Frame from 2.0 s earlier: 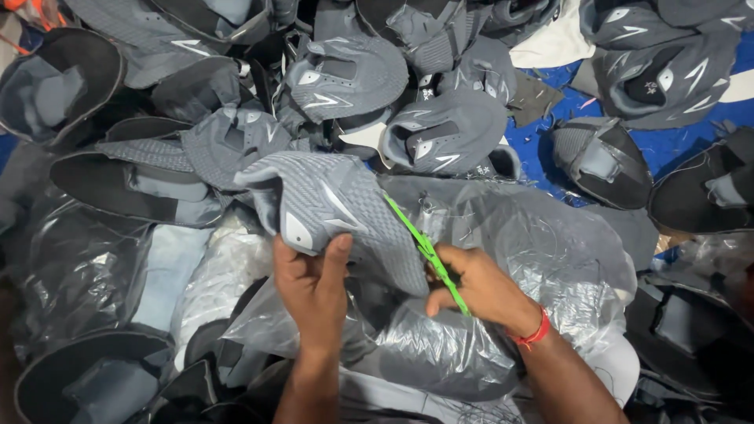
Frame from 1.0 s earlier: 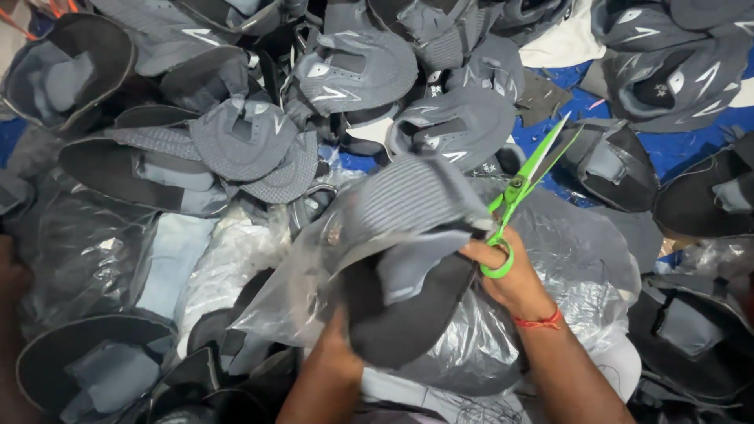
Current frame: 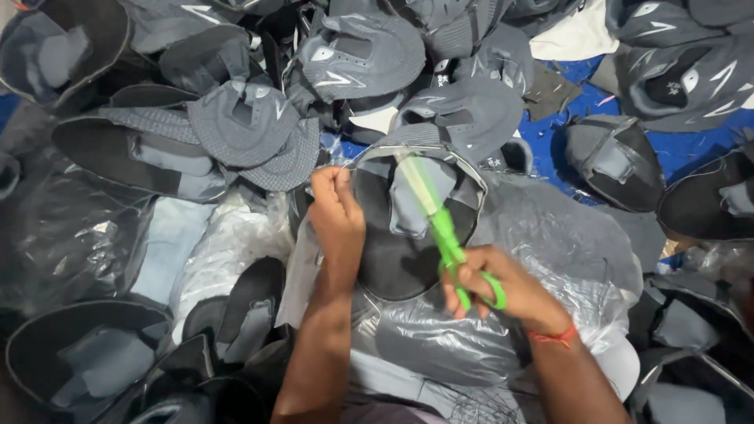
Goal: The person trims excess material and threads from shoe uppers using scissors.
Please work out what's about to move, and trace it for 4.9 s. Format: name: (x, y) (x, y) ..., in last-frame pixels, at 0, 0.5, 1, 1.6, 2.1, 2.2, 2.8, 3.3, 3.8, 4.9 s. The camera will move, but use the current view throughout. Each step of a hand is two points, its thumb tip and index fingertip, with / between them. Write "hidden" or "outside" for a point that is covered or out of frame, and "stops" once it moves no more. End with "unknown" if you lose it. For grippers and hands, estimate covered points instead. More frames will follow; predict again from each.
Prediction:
green-handled scissors: (442, 226) (406, 238) (442, 211) (518, 165) (527, 180) (491, 185) (431, 209) (434, 206) (416, 221) (491, 184)
grey knit shoe upper: (415, 214) (418, 214) (411, 211) (418, 173) (403, 168) (377, 158) (319, 143) (327, 146) (316, 149) (379, 176)
left hand: (341, 173)/(341, 174) (347, 184)/(346, 184) (295, 176)/(297, 175) (385, 194)/(388, 196) (385, 225)/(391, 209) (369, 221)/(377, 202) (337, 203)/(339, 191) (343, 206)/(339, 193) (312, 199)/(298, 176) (357, 232)/(354, 217)
right hand: (459, 270)/(454, 295) (436, 255)/(431, 296) (452, 254)/(435, 265) (470, 203)/(479, 203) (470, 215)/(487, 214) (462, 221)/(478, 219) (426, 246)/(461, 236) (431, 238)/(467, 233) (420, 254)/(455, 234) (462, 227)/(477, 222)

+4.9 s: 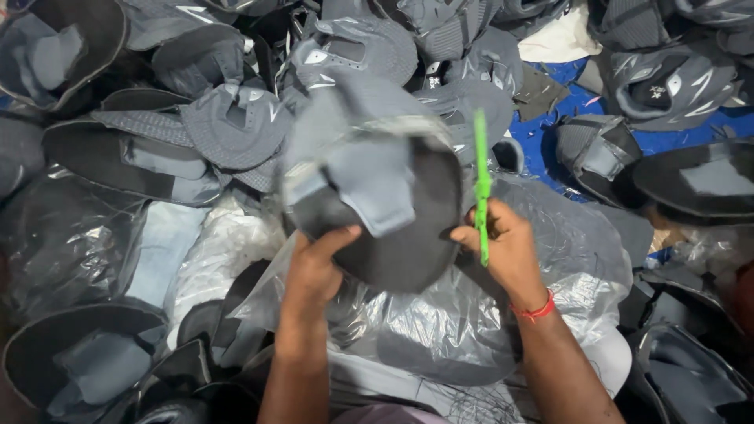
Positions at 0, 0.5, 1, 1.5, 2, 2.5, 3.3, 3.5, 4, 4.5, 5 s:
green-handled scissors: (482, 188) (517, 173) (518, 170) (523, 167) (539, 168) (490, 185) (478, 211) (483, 213) (493, 221) (495, 220) (498, 227)
grey knit shoe upper: (371, 183) (416, 217) (417, 223) (412, 217) (418, 208) (421, 272) (348, 207) (354, 220) (377, 209) (394, 214) (398, 215)
left hand: (351, 238)/(347, 223) (362, 231)/(405, 224) (360, 215)/(388, 212) (359, 213)/(382, 204) (374, 212)/(354, 174) (380, 214)/(369, 198) (377, 226)/(406, 234) (390, 243)/(416, 249) (410, 262)/(420, 275) (415, 269)/(422, 282) (410, 260)/(425, 265)
right hand: (454, 232)/(469, 226) (472, 212)/(473, 206) (478, 204)/(471, 196) (474, 211)/(481, 206) (475, 210)/(491, 208) (474, 244)/(482, 246) (458, 244)/(454, 255) (468, 244)/(462, 254) (478, 248)/(466, 257) (455, 250)/(457, 248) (476, 246)/(462, 247)

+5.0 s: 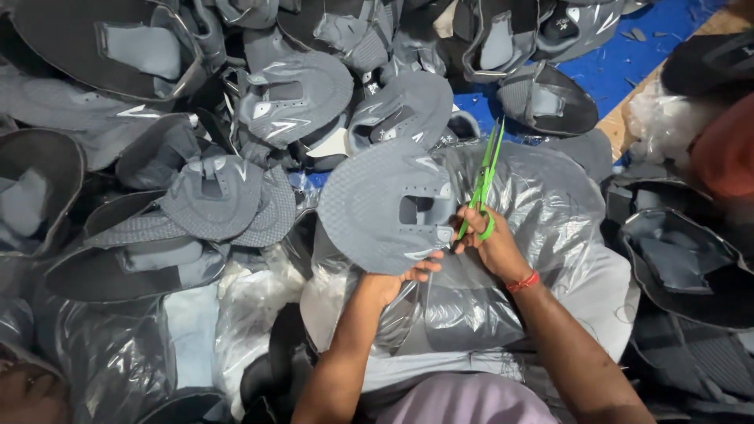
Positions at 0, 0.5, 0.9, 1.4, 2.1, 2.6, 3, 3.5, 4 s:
green-handled scissors: (484, 185) (486, 182) (488, 179) (484, 181) (556, 214) (557, 215) (559, 228) (584, 219) (585, 207)
grey knit shoe upper: (389, 208) (580, 209) hidden hidden hidden hidden hidden hidden hidden
grey knit shoe upper: (401, 114) (401, 114) (401, 114) (406, 118) (263, 105) (422, 227) (469, 236) (489, 209) (472, 229)
left hand: (415, 246)/(431, 244) (458, 215)/(463, 184) (453, 150)/(449, 128) (368, 145)/(365, 157) (256, 129)/(220, 63) (340, 187)/(348, 127) (451, 177)/(442, 121) (475, 301)/(481, 295) (446, 283)/(452, 239)
right hand: (471, 211)/(458, 215) (486, 199)/(468, 212) (484, 197)/(466, 212) (478, 203)/(461, 216) (511, 231)/(513, 221) (514, 255)/(517, 249) (495, 276)/(486, 227) (519, 249)/(519, 236) (508, 257)/(507, 238)

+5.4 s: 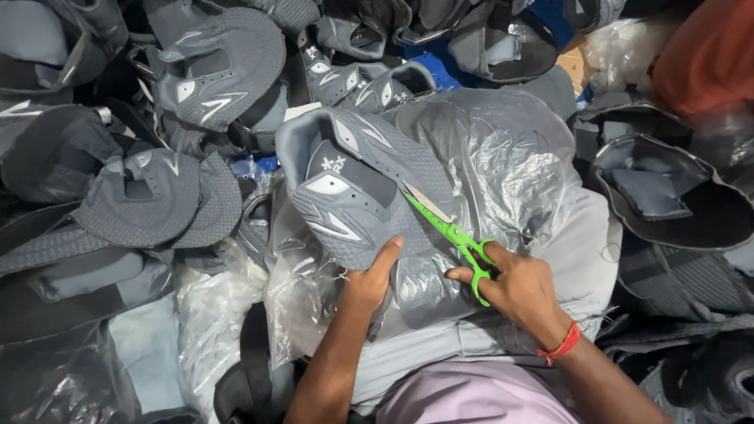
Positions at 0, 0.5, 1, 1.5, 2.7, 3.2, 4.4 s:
green-handled scissors: (454, 233) (451, 235) (450, 232) (445, 241) (437, 243) (493, 216) (593, 168)
grey knit shoe upper: (363, 188) (365, 190) (368, 190) (371, 189) (371, 188) (399, 190) (462, 225)
left hand: (399, 246)/(394, 232) (399, 245)/(396, 229) (397, 245)/(394, 225) (390, 240)/(379, 211) (392, 239)/(382, 209) (398, 253)/(392, 230) (348, 234)/(364, 245)
right hand: (454, 275)/(487, 268) (450, 274)/(484, 268) (451, 267)/(484, 264) (451, 281)/(482, 266) (444, 280)/(479, 272) (480, 261)/(491, 256) (546, 212)/(524, 189)

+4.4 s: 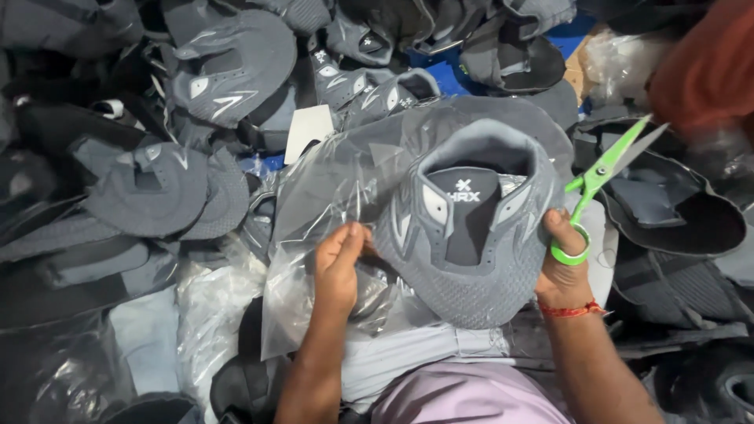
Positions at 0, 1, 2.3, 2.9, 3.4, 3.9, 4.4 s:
green-handled scissors: (598, 174) (537, 286) (496, 306) (472, 309) (457, 304) (455, 300) (445, 298)
left hand: (355, 229)/(370, 241) (362, 230)/(384, 243) (356, 230)/(360, 198) (395, 245)/(396, 238) (392, 244)/(389, 236) (396, 244)/(392, 242) (384, 242)/(382, 241)
right hand: (551, 215)/(530, 192) (514, 327)/(535, 314) (526, 350)/(533, 375) (497, 352)/(510, 376) (506, 320)/(495, 374) (502, 306)/(498, 367) (476, 326)/(481, 367)

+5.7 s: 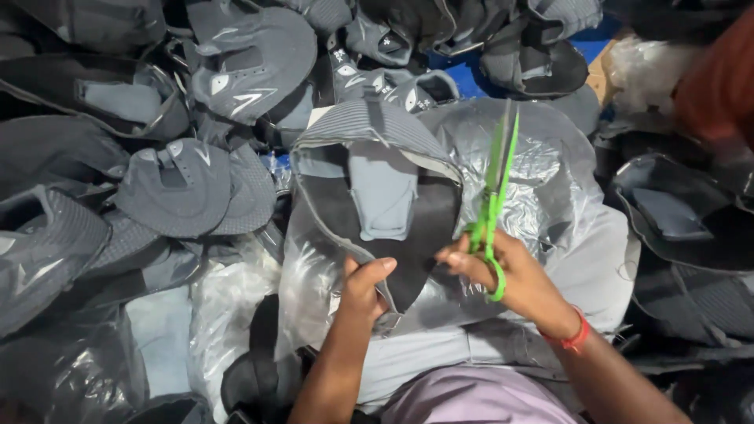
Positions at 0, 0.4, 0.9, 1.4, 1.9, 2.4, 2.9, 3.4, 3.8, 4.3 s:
green-handled scissors: (490, 206) (546, 198) (503, 234) (482, 245) (482, 245) (480, 248) (554, 206) (455, 244) (550, 208) (491, 237)
grey knit shoe upper: (377, 200) (420, 207) (382, 201) (386, 196) (389, 198) (414, 211) (343, 183) (372, 215) (436, 240) (454, 241)
left hand: (387, 266)/(388, 239) (391, 270)/(392, 226) (384, 234)/(384, 216) (387, 237)/(387, 216) (389, 238)/(388, 218) (397, 241)/(398, 225) (360, 244)/(351, 239) (338, 240)/(321, 201) (403, 268)/(409, 242) (453, 294)/(425, 225)
right hand: (454, 263)/(459, 258) (486, 240)/(503, 231) (490, 275)/(514, 263) (485, 284)/(524, 274) (487, 279)/(519, 274) (486, 280)/(523, 266) (521, 250)/(533, 251) (472, 280)/(482, 269) (494, 253)/(523, 228) (458, 254)/(482, 235)

